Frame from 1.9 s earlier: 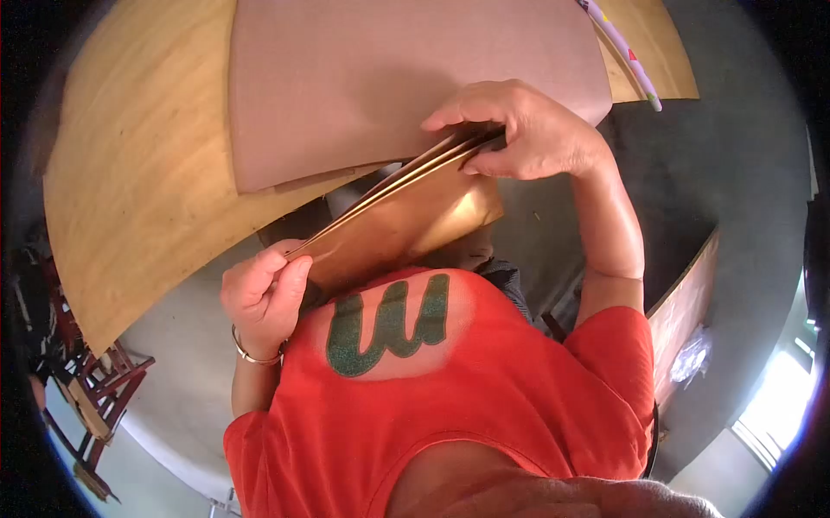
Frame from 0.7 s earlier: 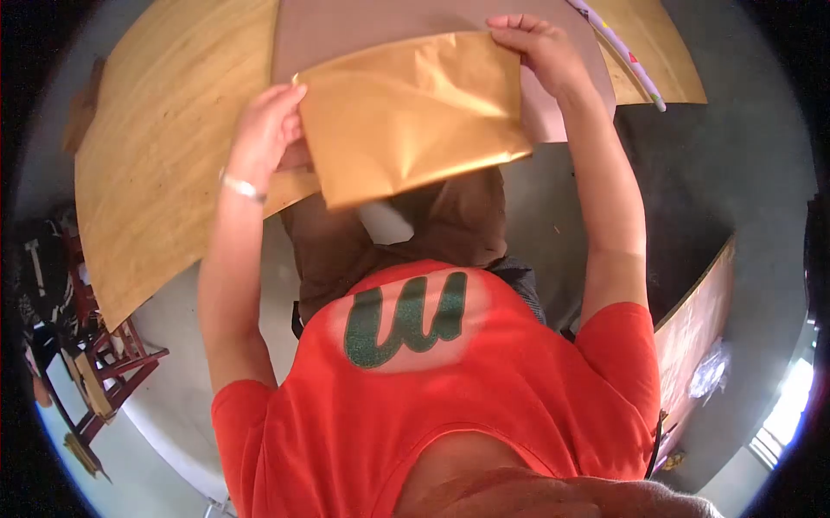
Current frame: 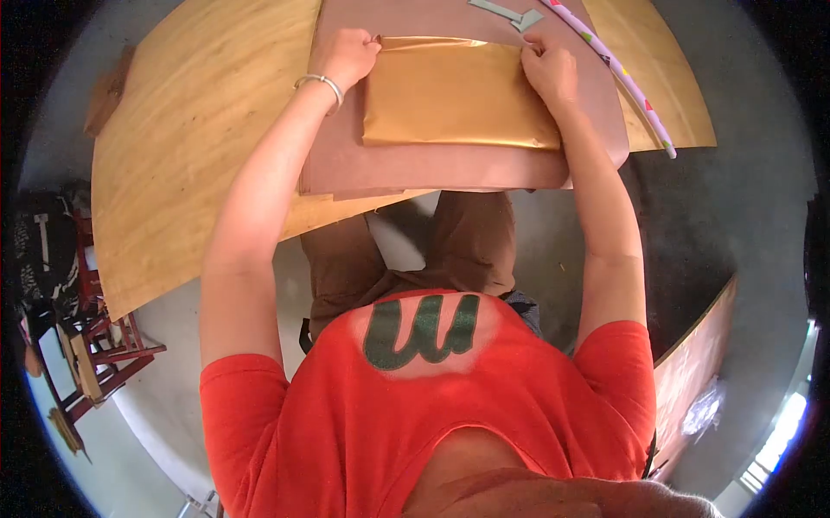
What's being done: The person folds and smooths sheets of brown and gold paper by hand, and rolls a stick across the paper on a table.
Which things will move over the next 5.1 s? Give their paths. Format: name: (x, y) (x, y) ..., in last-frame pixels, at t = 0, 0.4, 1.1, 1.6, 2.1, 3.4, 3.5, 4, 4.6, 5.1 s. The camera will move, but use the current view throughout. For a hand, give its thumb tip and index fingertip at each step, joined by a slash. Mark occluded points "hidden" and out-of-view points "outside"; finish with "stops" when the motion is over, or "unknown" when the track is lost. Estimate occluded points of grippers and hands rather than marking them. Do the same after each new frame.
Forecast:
left hand: (380, 45)/(368, 51) (378, 50)/(364, 36) (391, 59)/(403, 52) (413, 79)/(407, 57) (415, 83)/(410, 60) (411, 85)/(403, 60) (414, 84)/(405, 58) (418, 87)/(415, 53) (422, 87)/(420, 49) (422, 88)/(421, 50)
right hand: (528, 49)/(529, 39) (529, 49)/(527, 38) (526, 51)/(524, 38) (500, 66)/(498, 46) (373, 175)/(364, 144) unknown

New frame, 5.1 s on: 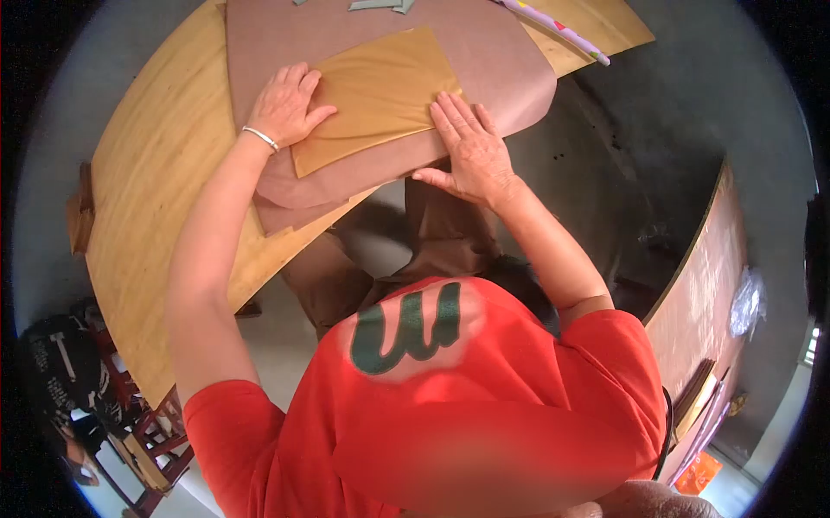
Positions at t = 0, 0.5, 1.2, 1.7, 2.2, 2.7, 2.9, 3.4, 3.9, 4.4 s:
long pink patterned stick: (551, 23) (551, 23) (551, 23) (551, 23) (551, 23) (551, 23) (551, 23) (551, 23) outside outside
left hand: (329, 104)/(315, 72) (327, 105)/(312, 74) (321, 106)/(313, 69) (321, 107)/(312, 72) (322, 107)/(317, 77) (320, 199)/(322, 141) (321, 208)/(332, 146) (372, 121)/(338, 79) (370, 136)/(339, 90) (343, 116)/(315, 74)
right hand: (419, 175)/(440, 104) (426, 127)/(450, 68) (389, 69)/(403, 25) (402, 65)/(403, 23) (345, 116)/(344, 69) unknown

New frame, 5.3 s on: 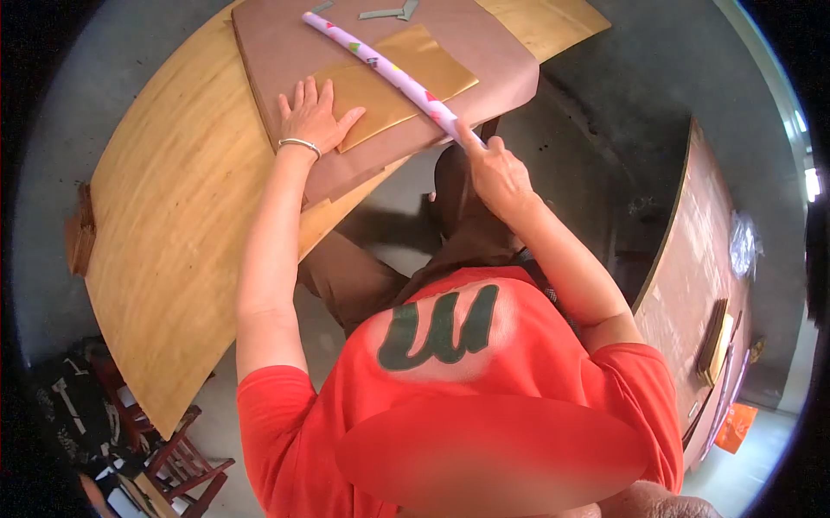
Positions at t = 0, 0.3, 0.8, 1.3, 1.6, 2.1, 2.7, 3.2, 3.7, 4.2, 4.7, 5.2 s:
long pink patterned stick: (454, 127) (489, 126) (536, 104) (507, 142) (509, 137) (527, 128) (477, 129) (471, 142) (469, 140) (467, 148) (461, 161) (444, 148)
right hand: (481, 163)/(463, 121) (515, 158)/(495, 121) (556, 130)/(542, 102) (517, 169)/(500, 132) (522, 164)/(505, 128) (547, 153)/(531, 124) (504, 153)/(492, 124) (492, 162)/(480, 133) (490, 156)/(479, 131) (490, 170)/(479, 139) (474, 182)/(463, 135) (420, 154)/(417, 115)

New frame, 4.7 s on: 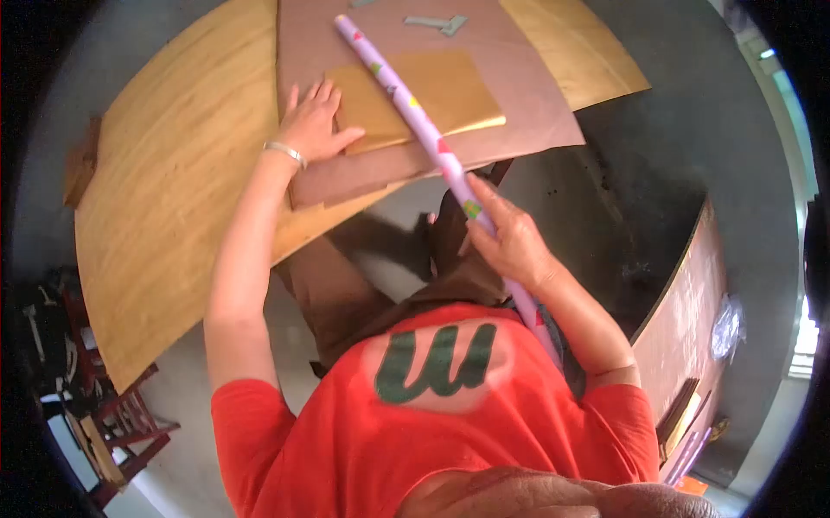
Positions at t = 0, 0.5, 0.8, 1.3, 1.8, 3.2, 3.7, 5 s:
long pink patterned stick: (467, 201) (454, 186) (510, 240) (565, 279) hidden (445, 316) (328, 227) (413, 203)
left hand: (358, 126)/(335, 87) (350, 132)/(337, 90) (323, 127)/(315, 93) (346, 139)/(339, 99) unknown
right hand: (476, 224)/(476, 173) (427, 182)/(434, 140) (461, 218)/(463, 170) (525, 256)/(539, 213) unknown

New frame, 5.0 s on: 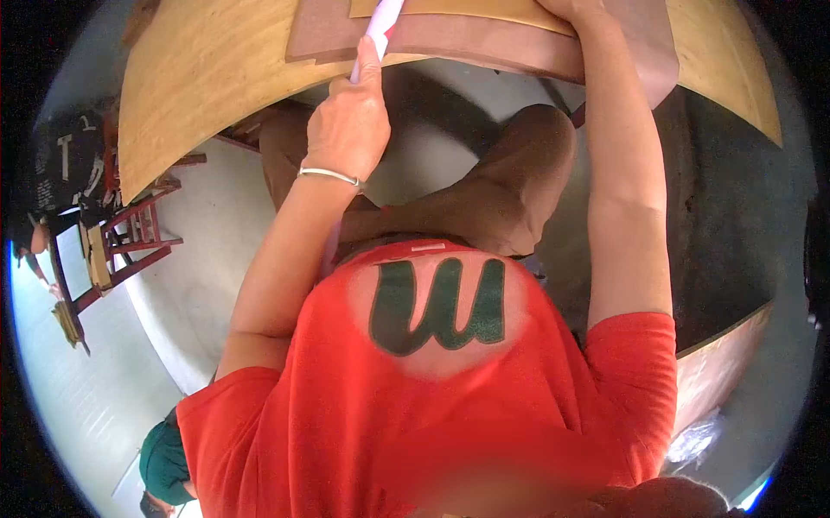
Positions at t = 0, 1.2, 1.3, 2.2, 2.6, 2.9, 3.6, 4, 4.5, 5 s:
folded gold paper sheets: (460, 6) (460, 6) (460, 6) outside outside outside outside outside outside outside
long pink patterned stick: (363, 71) (311, 77) (275, 72) (183, 21) (183, 21) (183, 21) (183, 21) (183, 21) (208, 47) outside
left hand: (374, 90)/(358, 42) (316, 80)/(304, 41) (277, 81)/(264, 45) outside outside outside outside outside outside outside
right hand: outside outside outside outside outside outside outside outside (220, 7)/(210, 10) outside

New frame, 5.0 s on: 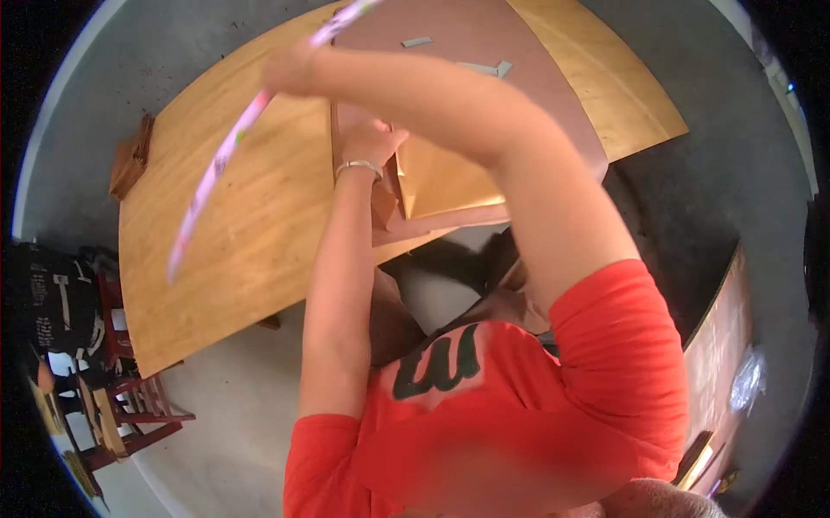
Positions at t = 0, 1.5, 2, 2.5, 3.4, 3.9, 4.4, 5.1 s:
folded gold paper sheets: (444, 175) (488, 167) (499, 207) (446, 279) (270, 367) (304, 385) (315, 380) (314, 392)
long pink patterned stick: (253, 114) (419, 76) stops
left hand: (400, 133)/(382, 140) (432, 164)/(429, 150) (388, 215)/(376, 194) (379, 347)/(364, 354) (218, 405)/(220, 387) (320, 450)/(317, 447) (282, 447)/(282, 434) (289, 440)/(287, 434)
right hand: (293, 85)/(290, 85) (548, 143)/(539, 116) (596, 182)/(597, 169) (542, 181)/(532, 170) (222, 341)/(224, 332) (343, 338)/(332, 348) (336, 337)/(328, 341) (324, 347)/(308, 332)

